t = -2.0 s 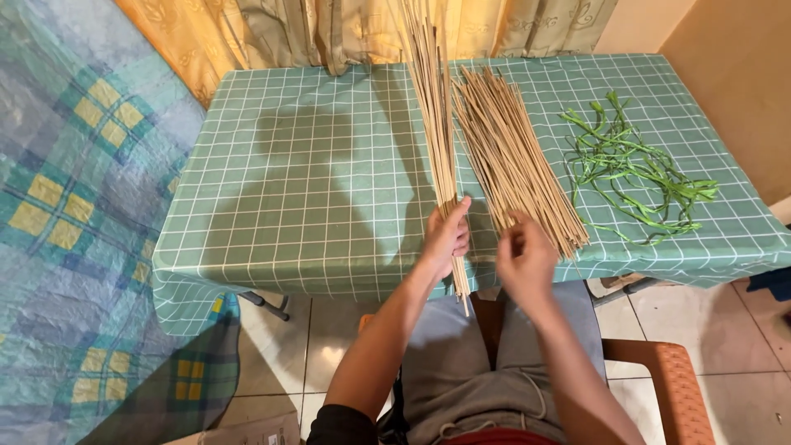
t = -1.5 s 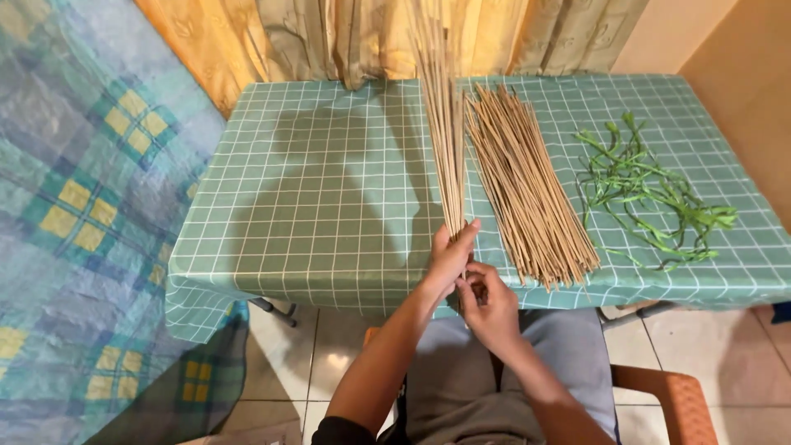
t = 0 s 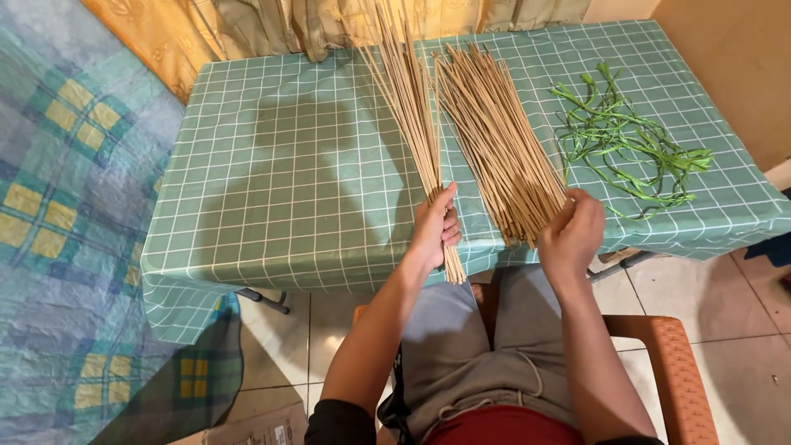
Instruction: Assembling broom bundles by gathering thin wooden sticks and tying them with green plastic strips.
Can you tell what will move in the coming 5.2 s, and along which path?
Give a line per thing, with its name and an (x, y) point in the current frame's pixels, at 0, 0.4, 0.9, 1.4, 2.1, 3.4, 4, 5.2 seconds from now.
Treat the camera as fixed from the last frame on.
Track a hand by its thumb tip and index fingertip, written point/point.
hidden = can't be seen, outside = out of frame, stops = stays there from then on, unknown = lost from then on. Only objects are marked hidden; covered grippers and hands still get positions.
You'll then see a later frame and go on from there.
bundle of thin wooden sticks: (418, 136) (420, 136) (390, 128) (374, 143) (428, 131) (436, 136) (431, 131) (396, 136)
thin wooden stick: (559, 142) (441, 142) hidden hidden hidden hidden hidden hidden
left hand: (452, 183)/(447, 206) (463, 184)/(453, 206) (446, 181)/(447, 207) (437, 183)/(440, 215) (420, 180)/(454, 212) (419, 178)/(457, 204) (443, 177)/(455, 203) (435, 175)/(439, 203)
right hand: (574, 204)/(569, 194) (456, 251)/(456, 230) (453, 255)/(449, 245) (491, 245)/(468, 233) (452, 253)/(449, 239) (512, 207)/(516, 205) (556, 176)/(561, 159) (459, 275)/(469, 242)

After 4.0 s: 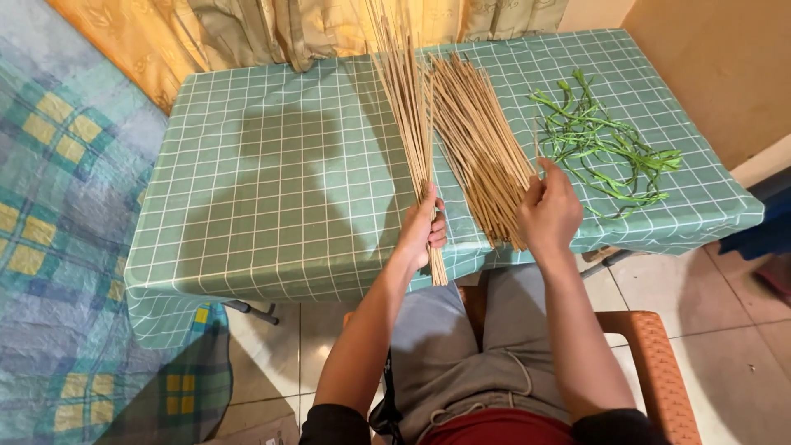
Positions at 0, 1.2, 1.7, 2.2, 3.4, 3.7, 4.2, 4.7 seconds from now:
bundle of thin wooden sticks: (415, 138) (381, 143) (414, 140) (410, 147) (401, 151) (383, 140) (371, 139) (428, 135)
left hand: (429, 183)/(441, 207) (421, 181)/(425, 208) (445, 189)/(441, 209) (445, 188)/(434, 212) (441, 182)/(436, 208) (431, 181)/(430, 205) (433, 181)/(432, 201) (474, 185)/(466, 211)
right hand: (537, 179)/(541, 162) (447, 279)/(456, 246) (442, 287)/(446, 255) (503, 221)/(508, 222) (469, 241)/(464, 228) (443, 260)/(442, 247) (484, 266)/(476, 271) (511, 218)/(507, 227)

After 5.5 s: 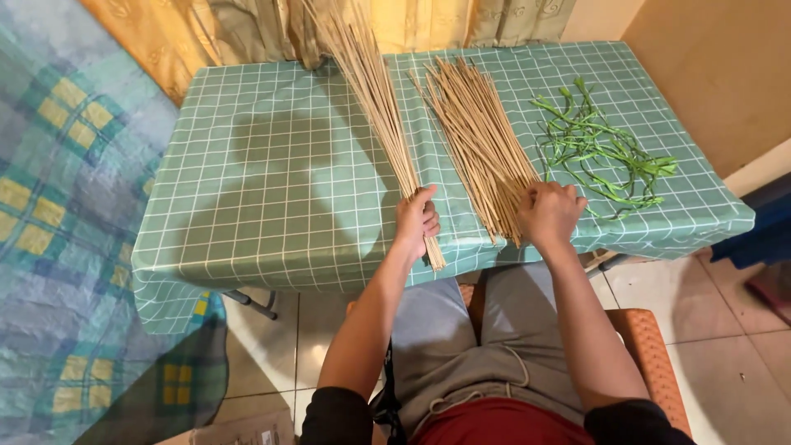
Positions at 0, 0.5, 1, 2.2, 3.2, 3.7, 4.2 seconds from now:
bundle of thin wooden sticks: (389, 133) (407, 139) (408, 138) (387, 143) (423, 135) (398, 139) (388, 138)
thin wooden stick: hidden (535, 117) (510, 109) hidden hidden hidden hidden
left hand: (436, 187)/(423, 205) (444, 190)/(433, 205) (448, 187)/(438, 205) (418, 175)/(437, 191) (456, 201)/(457, 222) (464, 197)/(464, 206) (423, 174)/(435, 209)
right hand: (529, 196)/(530, 197) (562, 194)/(555, 180) (548, 201)/(562, 180) (473, 243)/(462, 251) (461, 261)/(460, 223) (474, 264)/(471, 257) (448, 271)/(449, 253)

